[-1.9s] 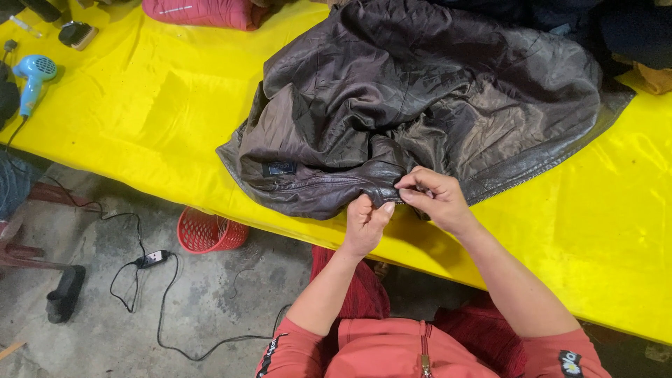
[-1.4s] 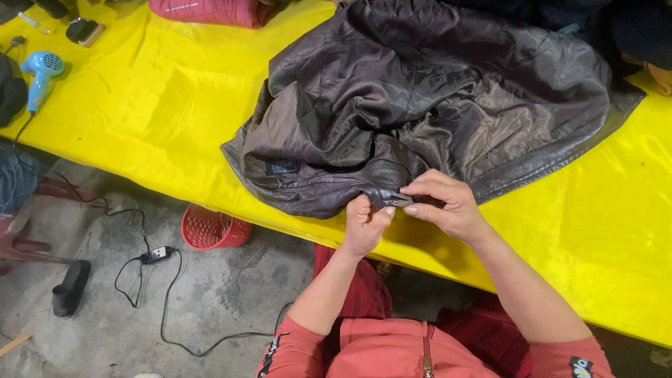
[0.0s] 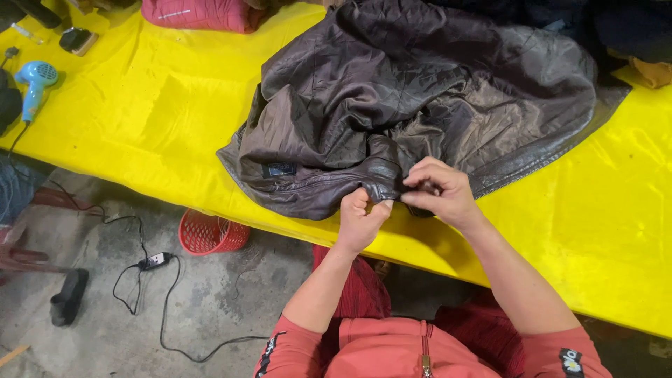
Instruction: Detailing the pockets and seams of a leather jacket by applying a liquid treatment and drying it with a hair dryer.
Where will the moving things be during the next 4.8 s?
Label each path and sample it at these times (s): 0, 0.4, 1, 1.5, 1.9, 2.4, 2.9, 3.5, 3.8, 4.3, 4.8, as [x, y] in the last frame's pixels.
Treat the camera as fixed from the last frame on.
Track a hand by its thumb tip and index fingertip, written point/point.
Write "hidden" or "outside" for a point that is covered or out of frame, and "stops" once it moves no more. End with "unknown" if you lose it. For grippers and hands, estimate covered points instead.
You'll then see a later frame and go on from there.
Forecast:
small metal thread snips: [422, 189] [413, 199] [410, 183] [414, 186] [415, 186] [421, 193] [393, 194] [393, 195] [401, 188] [413, 192] [423, 182]
left hand: [387, 200]/[387, 203] [384, 206]/[387, 205] [390, 198]/[387, 198] [384, 186]/[385, 193] [391, 189]/[389, 192] [383, 187]/[381, 189] [383, 185]/[380, 187] [386, 185]/[383, 187] [385, 186]/[382, 188] [390, 189]/[388, 193] [383, 186]/[380, 189]
right hand: [401, 194]/[406, 183] [394, 202]/[392, 199] [392, 191]/[396, 199] [393, 202]/[395, 195] [396, 197]/[397, 198] [401, 213]/[396, 177] [399, 199]/[392, 188] [399, 200]/[393, 189] [408, 191]/[400, 185] [399, 189]/[397, 186] [408, 188]/[410, 183]

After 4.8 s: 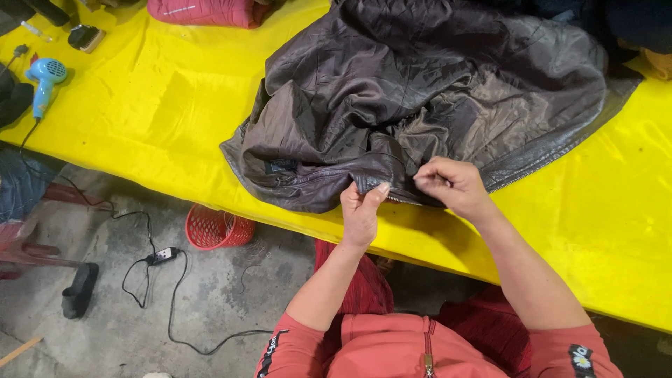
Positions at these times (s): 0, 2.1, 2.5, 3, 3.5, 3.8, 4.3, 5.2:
dark brown leather jacket: [424, 105] [411, 125] [415, 126] [388, 120] [389, 119] [390, 112] [384, 120] [383, 144]
small metal thread snips: [428, 181] hidden outside hidden hidden hidden hidden hidden
left hand: [388, 185]/[384, 188] [340, 258]/[349, 245] [416, 195]/[416, 156] [366, 193]/[356, 150] [416, 173]/[420, 125] [420, 162]/[415, 110] [404, 171]/[409, 123] [385, 189]/[386, 148]
right hand: [413, 187]/[415, 182] outside [629, 100]/[644, 82] [568, 136]/[601, 122] [492, 132]/[512, 95] [502, 106]/[530, 88] [516, 139]/[530, 112] [416, 251]/[404, 224]

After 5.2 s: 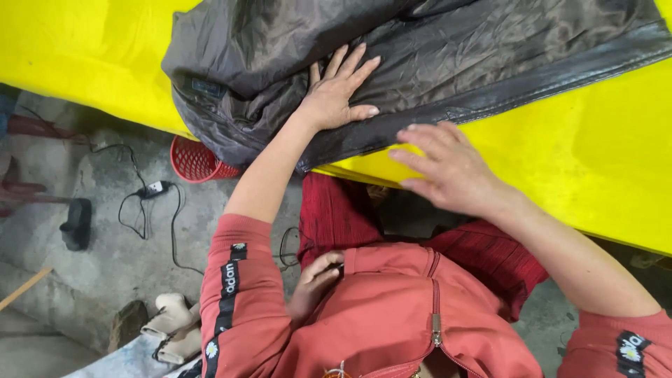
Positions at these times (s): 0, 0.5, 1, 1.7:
dark brown leather jacket: [373, 53] [377, 28] [378, 27] [372, 29]
left hand: [376, 111]/[377, 60] [370, 122]/[363, 60] [331, 92]/[331, 60] [366, 147]/[358, 88]
right hand: [407, 179]/[396, 150] [551, 66]/[580, 32] [554, 65]/[596, 23] outside

